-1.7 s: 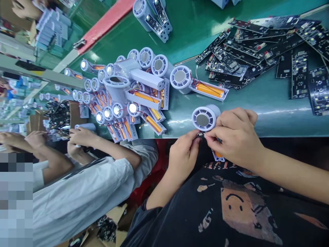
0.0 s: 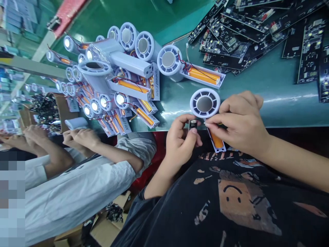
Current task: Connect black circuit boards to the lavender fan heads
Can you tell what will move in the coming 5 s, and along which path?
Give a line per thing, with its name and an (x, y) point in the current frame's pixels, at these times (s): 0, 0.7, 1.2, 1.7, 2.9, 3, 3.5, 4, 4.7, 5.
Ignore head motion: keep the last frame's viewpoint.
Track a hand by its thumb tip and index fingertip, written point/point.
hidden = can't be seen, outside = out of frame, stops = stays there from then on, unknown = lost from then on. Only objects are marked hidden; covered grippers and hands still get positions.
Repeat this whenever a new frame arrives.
black circuit board: (193, 126) (185, 125) (186, 125) (195, 128) hidden hidden hidden (205, 125) (201, 129) (197, 135)
left hand: (199, 127)/(195, 119) (204, 124)/(190, 114) (205, 126)/(192, 115) (197, 130)/(201, 122) (196, 130)/(206, 122) (194, 130)/(209, 124) (208, 135)/(216, 127) (209, 135)/(209, 135) (202, 134)/(201, 120) (203, 136)/(203, 132)
right hand: (205, 120)/(210, 125) (205, 125)/(203, 124) (207, 124)/(206, 125) (206, 123)/(210, 126) (232, 116)/(227, 119) (234, 110)/(229, 113) (213, 136)/(211, 140) (213, 134)/(213, 137) (212, 124)/(210, 132) (210, 132)/(207, 138)

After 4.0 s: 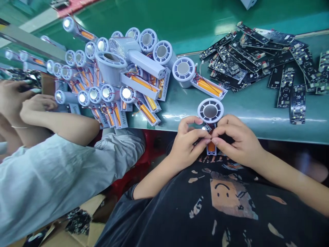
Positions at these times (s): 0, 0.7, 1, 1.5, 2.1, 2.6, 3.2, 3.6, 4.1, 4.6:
lavender handheld fan with orange battery: (211, 119) (211, 119) (210, 120) (211, 120) (211, 118) (212, 117) (210, 117) (208, 113) (209, 111) (210, 116)
black circuit board: (206, 129) (202, 132) (198, 137) (199, 128) (200, 132) (202, 133) (203, 133) (203, 130) (203, 129) (199, 130)
left hand: (209, 138)/(209, 138) (203, 136)/(202, 124) (204, 138)/(203, 135) (204, 137)/(204, 136) (204, 137)/(201, 127) (205, 138)/(203, 129) (204, 138)/(205, 129) (203, 137)/(203, 127) (204, 133)/(203, 124) (204, 130)/(207, 126)
right hand: (212, 137)/(212, 140) (213, 129)/(210, 135) (211, 135)/(208, 140) (208, 133)/(207, 137) (208, 126)/(211, 136) (211, 128)/(212, 137) (209, 125)/(213, 137) (209, 124)/(212, 138) (210, 125)/(209, 129) (211, 130)/(207, 130)

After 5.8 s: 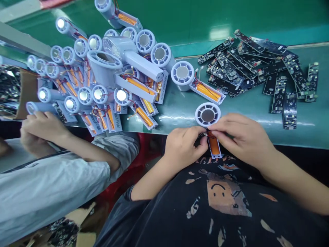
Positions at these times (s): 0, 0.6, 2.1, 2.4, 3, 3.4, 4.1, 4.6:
black circuit board: (200, 138) (203, 137) hidden hidden hidden (196, 142) (196, 145) (221, 145)
left hand: (202, 135)/(203, 132) (205, 136)/(204, 132) (206, 147)/(206, 146) (206, 143)/(205, 144) (194, 141)/(202, 129) (198, 145)/(205, 128) (199, 148)/(210, 136) (209, 166)/(215, 130)
right hand: (215, 131)/(207, 131) (210, 137)/(205, 135) (210, 142)/(210, 145) (210, 142)/(205, 143) (205, 132)/(204, 137) (210, 129)/(212, 139) (210, 130)/(209, 133) (207, 147)/(214, 158)

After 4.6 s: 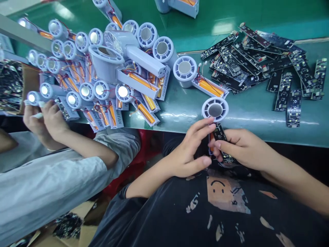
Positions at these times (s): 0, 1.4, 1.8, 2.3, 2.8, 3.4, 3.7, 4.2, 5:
lavender handheld fan with orange battery: (214, 115) (206, 122) (214, 115) (213, 118) (210, 124) (208, 123) (208, 126) (206, 127) (206, 126)
black circuit board: (223, 143) (222, 144) (221, 145) (224, 148) (229, 145) (220, 133) (218, 133) (218, 133) (221, 136)
left hand: (211, 163)/(218, 127) (197, 138)/(199, 128) (203, 130)/(205, 129) (203, 122)/(231, 109) (202, 123)/(219, 105) (203, 125)/(207, 99) (207, 131)/(212, 102) (209, 133)/(208, 111) (201, 143)/(206, 129)
right hand: (209, 144)/(215, 155) (211, 134)/(210, 146) (212, 135)/(211, 146) (210, 137)/(212, 147) (214, 134)/(216, 145) (224, 140)/(216, 132) (222, 143)/(216, 134) (223, 142)/(218, 133) (228, 144)/(221, 136)

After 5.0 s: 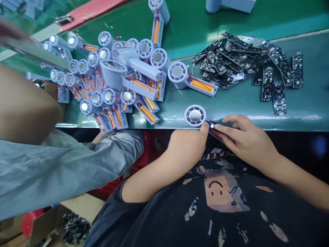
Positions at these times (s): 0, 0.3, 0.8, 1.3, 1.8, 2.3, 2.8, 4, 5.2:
lavender handheld fan with orange battery: (200, 120) (203, 118) (207, 125) (207, 126) (203, 121) (202, 120) outside outside outside
black circuit board: (215, 128) (219, 126) (218, 127) (220, 126) (221, 113) (226, 99) outside hidden hidden
lavender handheld fan with orange battery: (225, 4) (225, 4) (225, 4) (225, 4) (225, 4) (225, 4) (225, 4) (214, 115) (208, 109)
lavender handheld fan with orange battery: (159, 16) (159, 16) (159, 16) (159, 16) (159, 16) (159, 16) (159, 16) (178, 46) (177, 91)
left hand: (198, 136)/(202, 124) (199, 132)/(208, 116) (210, 130)/(210, 119) (210, 130)/(209, 124) (203, 126)/(204, 119) (202, 126)/(208, 108) (202, 116)/(205, 93) (176, 57)/(179, 48) (202, 115)/(207, 115)
right hand: (221, 134)/(215, 128) (221, 132)/(215, 127) (223, 134)/(213, 129) (220, 135)/(218, 124) (230, 127)/(224, 125) (211, 129)/(213, 122) outside (229, 125)/(223, 122) (238, 80)/(236, 67)

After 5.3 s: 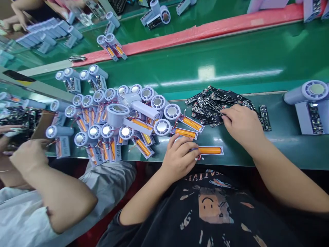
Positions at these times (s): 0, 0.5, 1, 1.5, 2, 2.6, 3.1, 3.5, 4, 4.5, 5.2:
lavender handheld fan with orange battery: (198, 150) (192, 149) (194, 154) (195, 153) (192, 158) (192, 157) (193, 157) (193, 154) (192, 153) (193, 153) (194, 154)
black circuit board: (221, 113) (204, 160) (166, 181) (189, 171) (178, 162) (177, 169) (174, 167) (181, 166) (185, 162) (187, 163) hidden
left hand: (196, 154)/(201, 155) (195, 172)/(196, 154) (165, 177)/(164, 172) (194, 161)/(196, 161) (191, 160)/(188, 160) (188, 165)/(187, 166) (185, 166)/(180, 161) (185, 165)/(184, 162) (184, 163)/(189, 158) (186, 166)/(191, 158) (199, 170)/(195, 165)
right hand: (223, 116)/(219, 112) (221, 156)/(216, 157) (205, 155)/(200, 154) (201, 156)/(202, 155) (192, 165)/(189, 160) (192, 159)/(189, 160) (192, 159)/(189, 163) (190, 161)/(193, 168) (190, 160)/(194, 169) (192, 158)/(196, 152) (195, 166)/(191, 163)

